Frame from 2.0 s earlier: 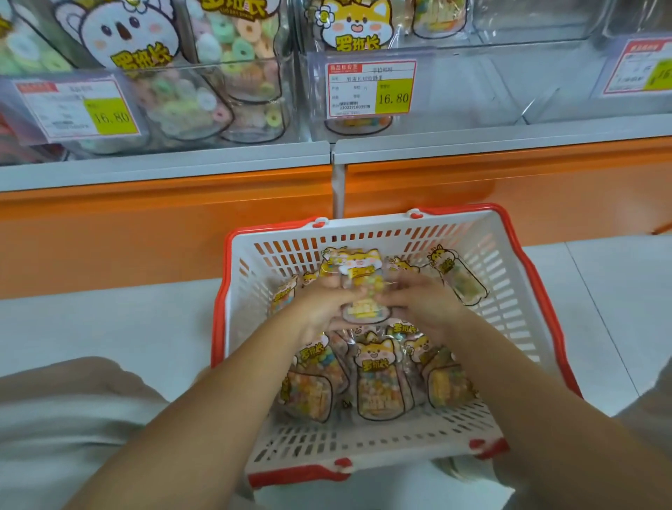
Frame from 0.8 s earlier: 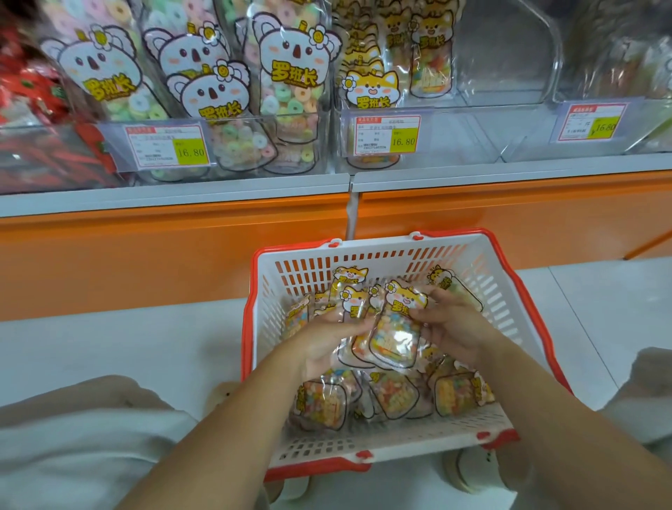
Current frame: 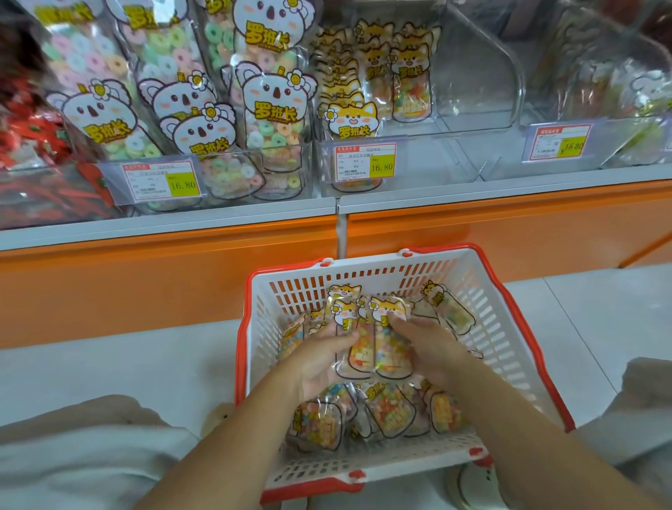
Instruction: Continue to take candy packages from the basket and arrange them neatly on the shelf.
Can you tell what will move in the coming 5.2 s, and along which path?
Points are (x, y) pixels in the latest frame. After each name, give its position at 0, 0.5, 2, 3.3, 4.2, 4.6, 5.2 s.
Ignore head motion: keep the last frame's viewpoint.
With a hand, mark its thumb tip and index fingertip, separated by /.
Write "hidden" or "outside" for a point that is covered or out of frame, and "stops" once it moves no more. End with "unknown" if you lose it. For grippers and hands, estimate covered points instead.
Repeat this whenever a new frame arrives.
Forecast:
yellow fox candy packs: (376, 336) (383, 315) (382, 95) stops
yellow fox candy packs: hidden hidden hidden hidden (329, 332) (301, 332) (313, 337)
left hand: (363, 333)/(343, 318) (394, 326)/(374, 287) (339, 146)/(331, 98) (339, 349)/(342, 337) (327, 330)/(325, 329) (293, 323)/(283, 315) (315, 321)/(301, 317)
right hand: (383, 315)/(385, 324) (390, 307)/(381, 296) (384, 94)/(399, 59) (396, 357)/(392, 351) (344, 306)/(341, 317) (335, 390)/(355, 400) (394, 340)/(399, 339)

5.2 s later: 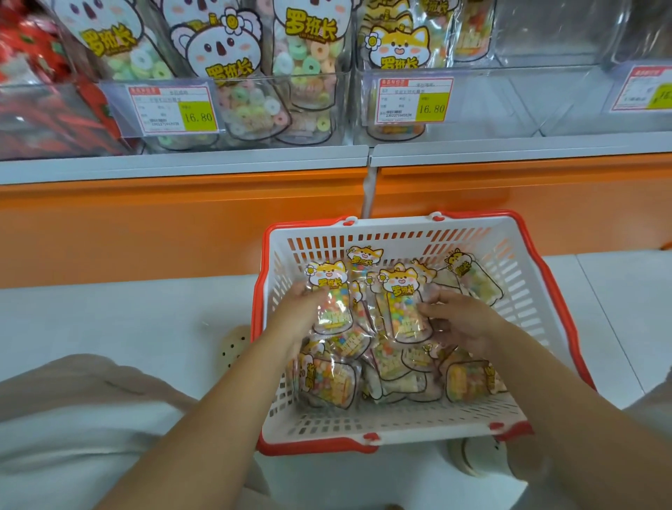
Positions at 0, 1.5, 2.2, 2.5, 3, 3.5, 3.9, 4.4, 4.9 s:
yellow fox candy packs: (331, 299) (389, 287) outside (441, 49) (430, 76) (429, 58) stops
yellow fox candy packs: hidden hidden hidden hidden hidden hidden (464, 352) (464, 352) (447, 345)
left hand: (335, 283)/(318, 277) (404, 283)/(369, 256) (411, 20)/outside (382, 64)/(376, 55) (382, 67)/(377, 61) (405, 99)/(403, 86) (426, 305)/(429, 297) (427, 329)/(428, 318) (437, 335)/(421, 313)
right hand: (417, 308)/(423, 308) (408, 287)/(406, 270) outside (450, 50)/(453, 35) (440, 64)/(461, 40) (566, 14)/outside (509, 307)/(488, 298) (480, 346)/(487, 335) (448, 303)/(442, 296)

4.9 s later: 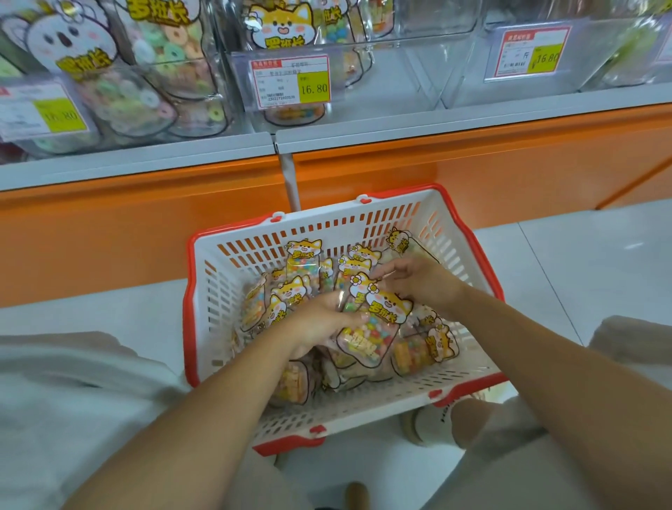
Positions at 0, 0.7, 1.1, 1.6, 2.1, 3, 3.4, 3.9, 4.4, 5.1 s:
yellow fox candy packs: (373, 324) (362, 300) (321, 300) (311, 301) (326, 291) (338, 263) (341, 209) (346, 82) outside (333, 29)
left hand: (369, 315)/(359, 295) (355, 304)/(347, 284) (330, 291)/(299, 273) (316, 297)/(291, 279) (328, 286)/(309, 276) (350, 254)/(311, 236) (350, 208)/(318, 172) (358, 102)/(341, 63) (223, 24)/(194, 8) (232, 54)/(210, 29)
right hand: (377, 283)/(372, 276) (375, 290)/(374, 281) (403, 310)/(403, 288) (381, 271)/(386, 270) (358, 255)/(365, 264) (342, 249)/(342, 256) (344, 217)/(339, 201) (347, 127)/(346, 86) (359, 30)/(366, 11) (343, 53)/(376, 38)

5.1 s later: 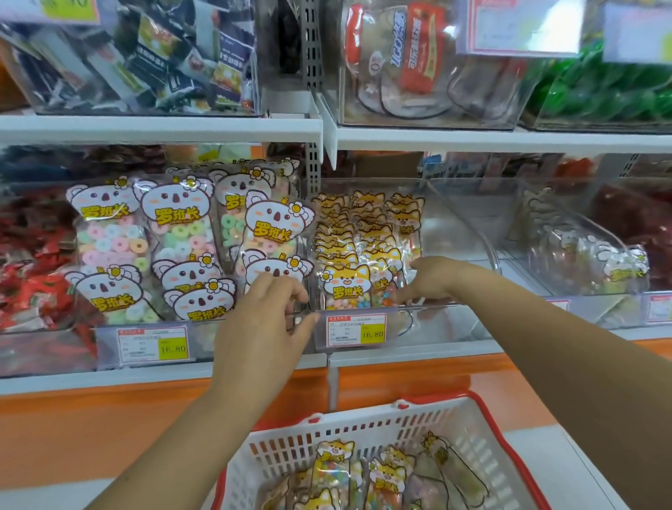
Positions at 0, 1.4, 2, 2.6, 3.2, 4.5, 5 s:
left hand: (316, 313)/(306, 302) outside outside outside outside outside outside/(334, 491)
right hand: (391, 298)/(413, 281) outside outside outside outside (413, 489)/(412, 470) outside/(382, 487)

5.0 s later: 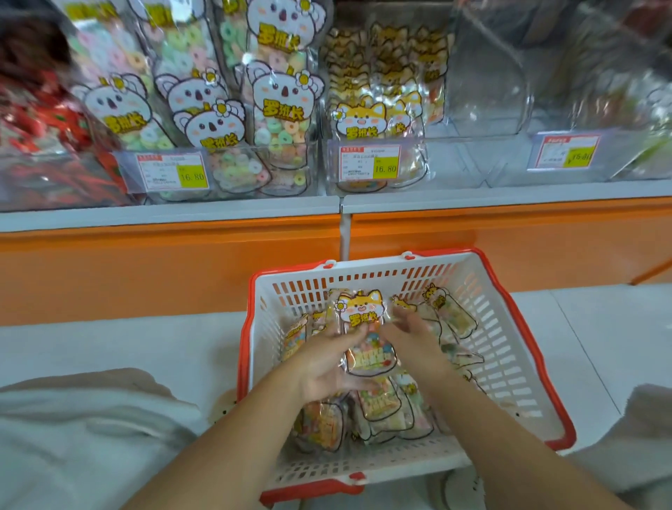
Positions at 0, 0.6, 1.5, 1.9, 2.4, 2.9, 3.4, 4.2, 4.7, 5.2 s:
yellow fox candy packs: (366, 332) (426, 183) (413, 133) (419, 134) (420, 131) (418, 141) (421, 141) (425, 138) (425, 138) (417, 146)
yellow fox candy pack: hidden hidden hidden hidden hidden hidden hidden (393, 101) (365, 132) (372, 136)
left hand: (375, 326)/(345, 314) (417, 158)/(410, 145) (338, 103)/(333, 80) (341, 108)/(336, 82) (338, 111)/(336, 83) (338, 109)/(335, 85) (350, 113)/(348, 86) (335, 113)/(339, 88) (341, 115)/(348, 91) (363, 89)/(363, 90)
right hand: (372, 323)/(386, 311) (415, 208)/(403, 179) (408, 150)/(430, 151) (413, 143)/(422, 131) (405, 75)/(414, 106) (399, 93)/(406, 98) (422, 65)/(420, 93) (405, 86)/(408, 81) (361, 103)/(368, 108) (415, 111)/(413, 95)

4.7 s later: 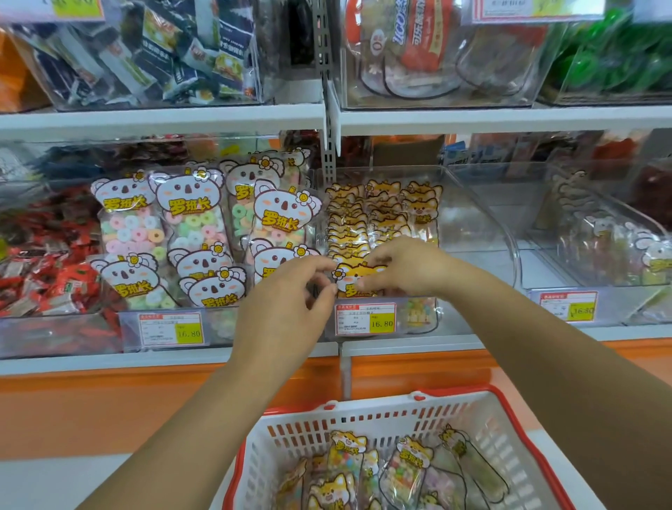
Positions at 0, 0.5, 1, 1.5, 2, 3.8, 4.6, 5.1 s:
yellow fox candy packs: (418, 299) (414, 291) (414, 292) (414, 291) (414, 291) (419, 283) stops
left hand: (334, 283)/(341, 262) (358, 248)/(359, 245) (371, 239)/(372, 230) (408, 260)/(384, 263) (359, 271)/(350, 254) unknown
right hand: (356, 263)/(363, 263) (408, 263)/(406, 246) (423, 268)/(420, 252) (421, 269)/(431, 270) (427, 273)/(424, 264) outside/(364, 505) (382, 508)/(385, 488) outside/(370, 489)

